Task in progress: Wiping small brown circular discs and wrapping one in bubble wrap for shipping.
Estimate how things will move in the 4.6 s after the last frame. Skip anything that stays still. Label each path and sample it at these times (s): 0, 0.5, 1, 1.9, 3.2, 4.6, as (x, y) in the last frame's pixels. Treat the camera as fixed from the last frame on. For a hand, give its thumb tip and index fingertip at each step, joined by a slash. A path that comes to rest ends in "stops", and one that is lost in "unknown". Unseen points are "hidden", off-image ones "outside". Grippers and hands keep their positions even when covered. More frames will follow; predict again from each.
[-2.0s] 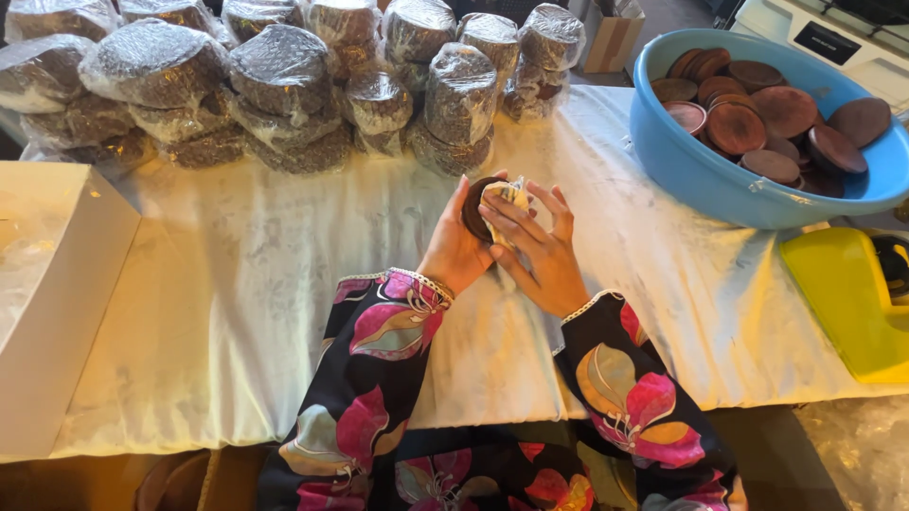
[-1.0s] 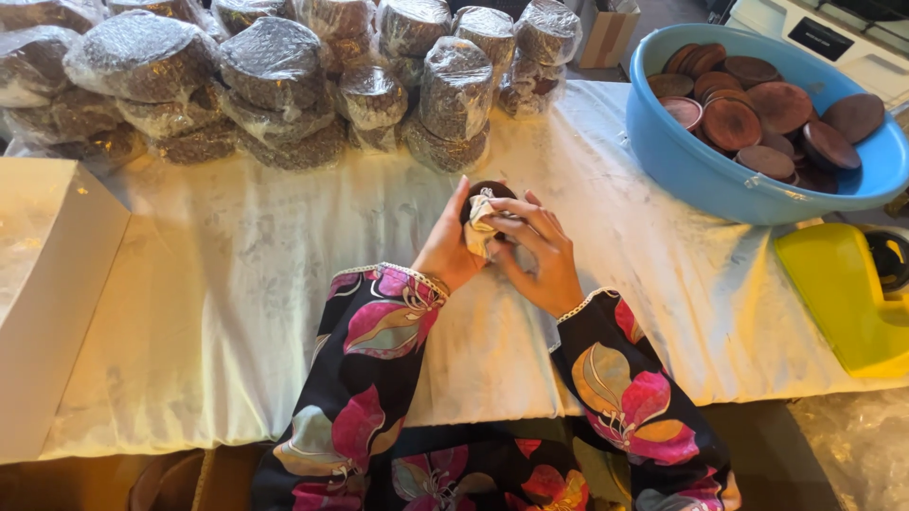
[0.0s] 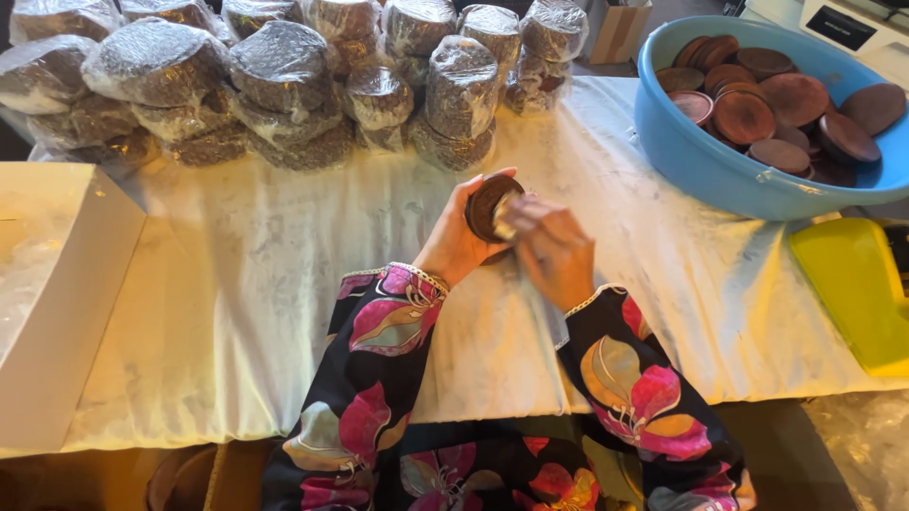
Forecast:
small brown wooden disc: (494, 209) (505, 224) (493, 234) (505, 220) (504, 215) (498, 203)
small white wiping cloth: (507, 216) (516, 207) (494, 234) (499, 243) (493, 240) (529, 215)
left hand: (477, 178)/(512, 172) (487, 190)/(519, 184) (486, 188)/(527, 192) (490, 189)/(530, 191) (478, 186)/(518, 194) (491, 190)/(500, 183)
right hand: (524, 233)/(507, 213) (535, 219)/(516, 204) (515, 242)/(491, 218) (508, 243)/(495, 227) (503, 247)/(492, 236) (533, 220)/(526, 192)

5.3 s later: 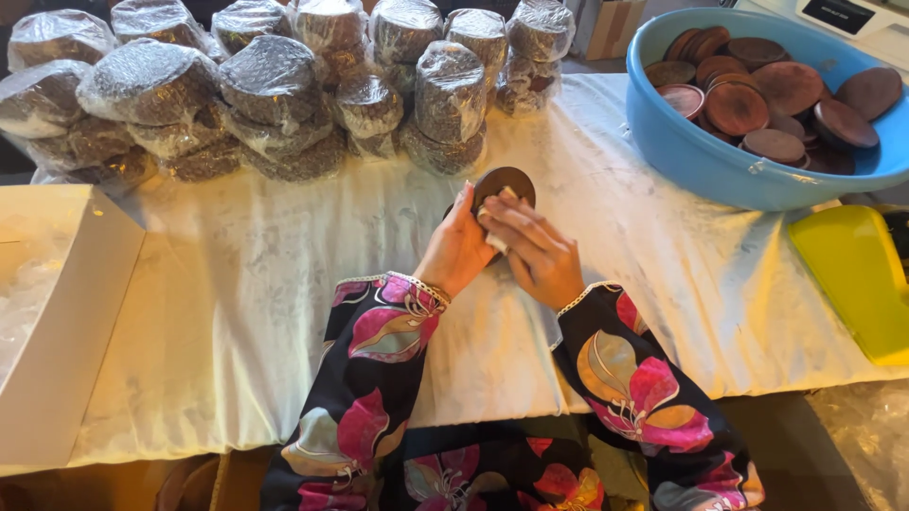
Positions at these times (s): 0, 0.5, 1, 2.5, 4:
small brown wooden disc: (503, 197) (501, 195) (507, 217) (494, 196) (507, 221)
small white wiping cloth: (496, 233) (517, 212) (515, 212) (500, 225) (506, 214)
left hand: (466, 187)/(507, 183) (471, 183)/(507, 176) (491, 195)/(517, 174) (464, 179)/(494, 150) (485, 189)/(502, 169)
right hand: (514, 239)/(487, 216) (536, 220)/(510, 196) (536, 218)/(511, 185) (523, 235)/(493, 211) (487, 242)/(501, 185)

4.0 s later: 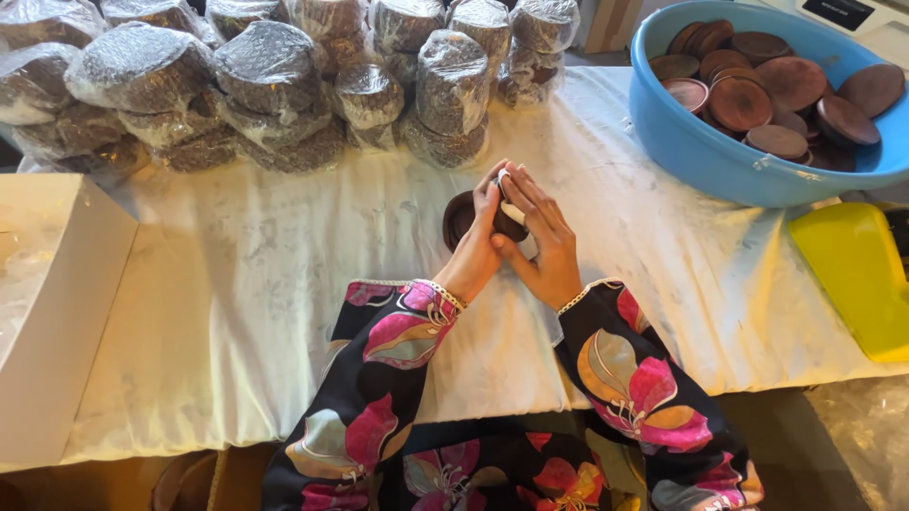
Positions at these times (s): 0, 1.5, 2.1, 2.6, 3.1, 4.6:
small brown wooden disc: (510, 214) (517, 182) (512, 189) (484, 213) stops
small white wiping cloth: (511, 207) (532, 212) (543, 216) (563, 204) (531, 226) (529, 231)
left hand: (489, 182)/(505, 162) (482, 181)/(508, 156) (470, 178)/(506, 178) (476, 186)/(471, 174) (441, 226)/(445, 185) (460, 233)/(437, 183)
right hand: (491, 235)/(507, 178) (540, 217)/(528, 177) (546, 216)/(531, 198) (569, 197)/(558, 191) (528, 196)/(516, 210) (516, 202)/(515, 203)

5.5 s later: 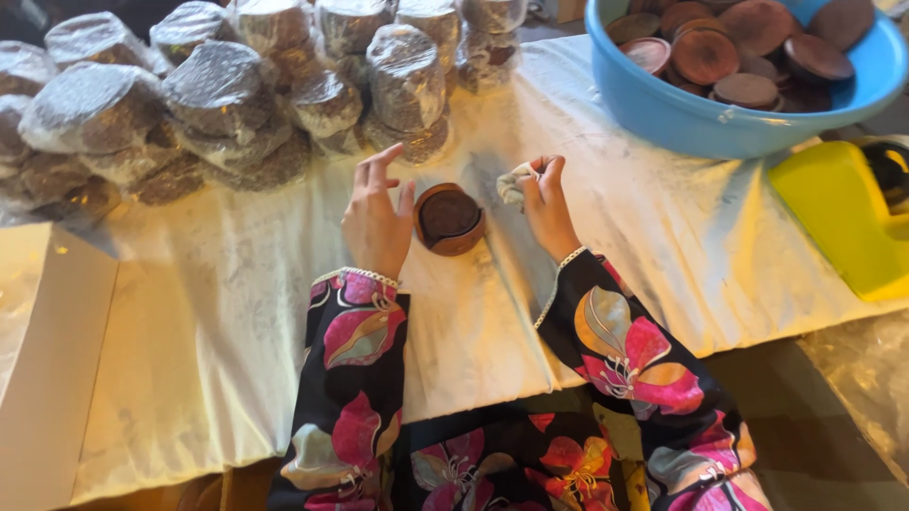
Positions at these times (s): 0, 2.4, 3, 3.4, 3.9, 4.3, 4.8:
small white wiping cloth: (516, 183) (786, 89) stops
clear bubble wrap sheet: hidden outside (887, 332) outside outside (864, 271) (790, 255)
right hand: (525, 174)/(532, 168) (871, 375)/(885, 369) outside outside outside (840, 408)/(838, 385) (873, 336)/(904, 297)

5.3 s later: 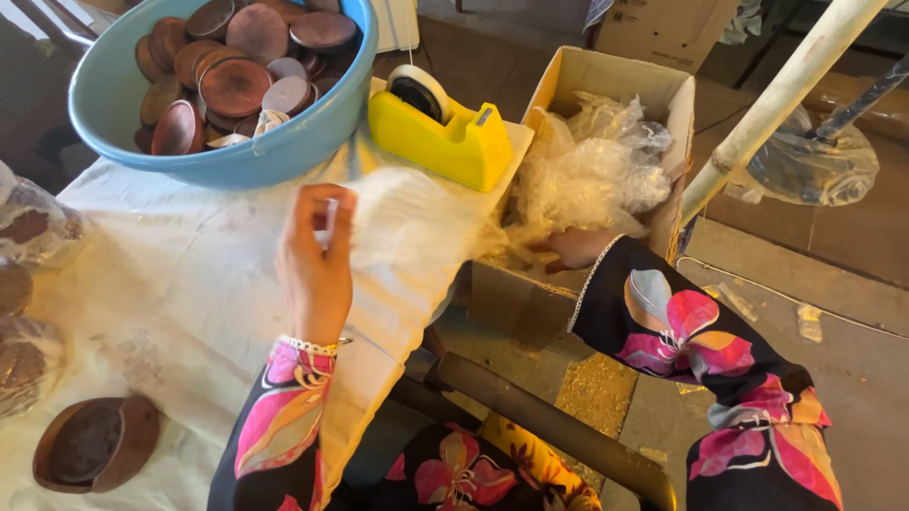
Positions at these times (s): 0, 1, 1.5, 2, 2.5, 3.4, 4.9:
clear bubble wrap sheet: (409, 227) (472, 199) (359, 282) (227, 348) outside outside (16, 432)
left hand: (345, 199)/(340, 198) (456, 351)/(477, 311) (366, 416)/(335, 377) (290, 496)/(285, 473) (88, 468)/(87, 480) (85, 463)/(39, 455) (122, 453)/(116, 444)
right hand: (545, 275)/(528, 246) (560, 187)/(540, 173) (448, 208)/(413, 219) (310, 256)/(287, 271) (136, 426)/(18, 393) (143, 433)/(58, 416) (173, 387)/(118, 411)

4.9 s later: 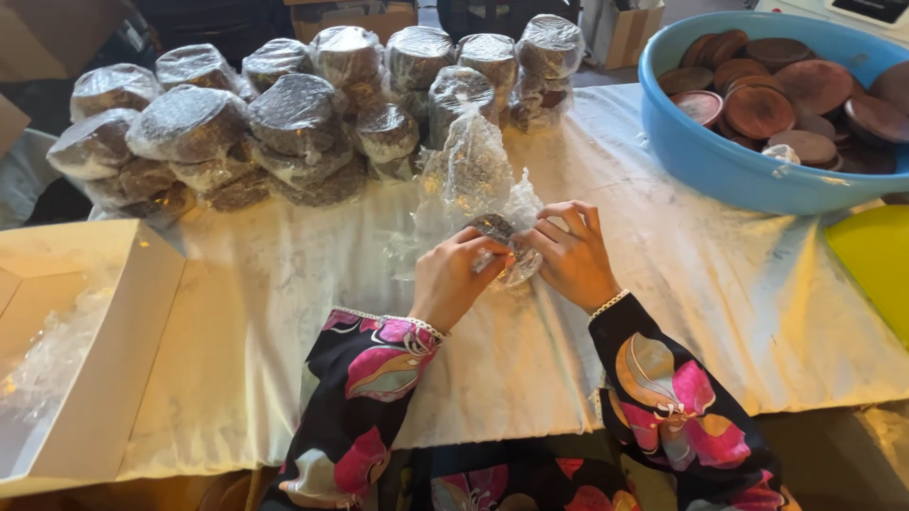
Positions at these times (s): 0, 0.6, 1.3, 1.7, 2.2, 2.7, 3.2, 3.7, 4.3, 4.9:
clear bubble wrap sheet: (473, 199) (463, 203) (472, 208) (493, 205) (487, 219) (484, 223) (496, 234) (492, 222) (471, 210) (481, 229)
left hand: (508, 258)/(505, 251) (506, 256)/(503, 252) (503, 271)/(504, 263) (489, 240)/(484, 229) (469, 230)/(464, 219) (486, 242)/(478, 237) (493, 255)/(490, 255) (423, 238)/(412, 242) (480, 248)/(482, 232) (471, 230)/(457, 197)
right hand: (545, 249)/(519, 235) (533, 251)/(515, 237) (535, 249)/(519, 241) (535, 244)/(533, 223) (512, 249)/(512, 241) (517, 234)/(520, 228) (535, 209)/(535, 213) (550, 206)/(545, 209) (511, 244)/(515, 236) (497, 262)/(507, 248)

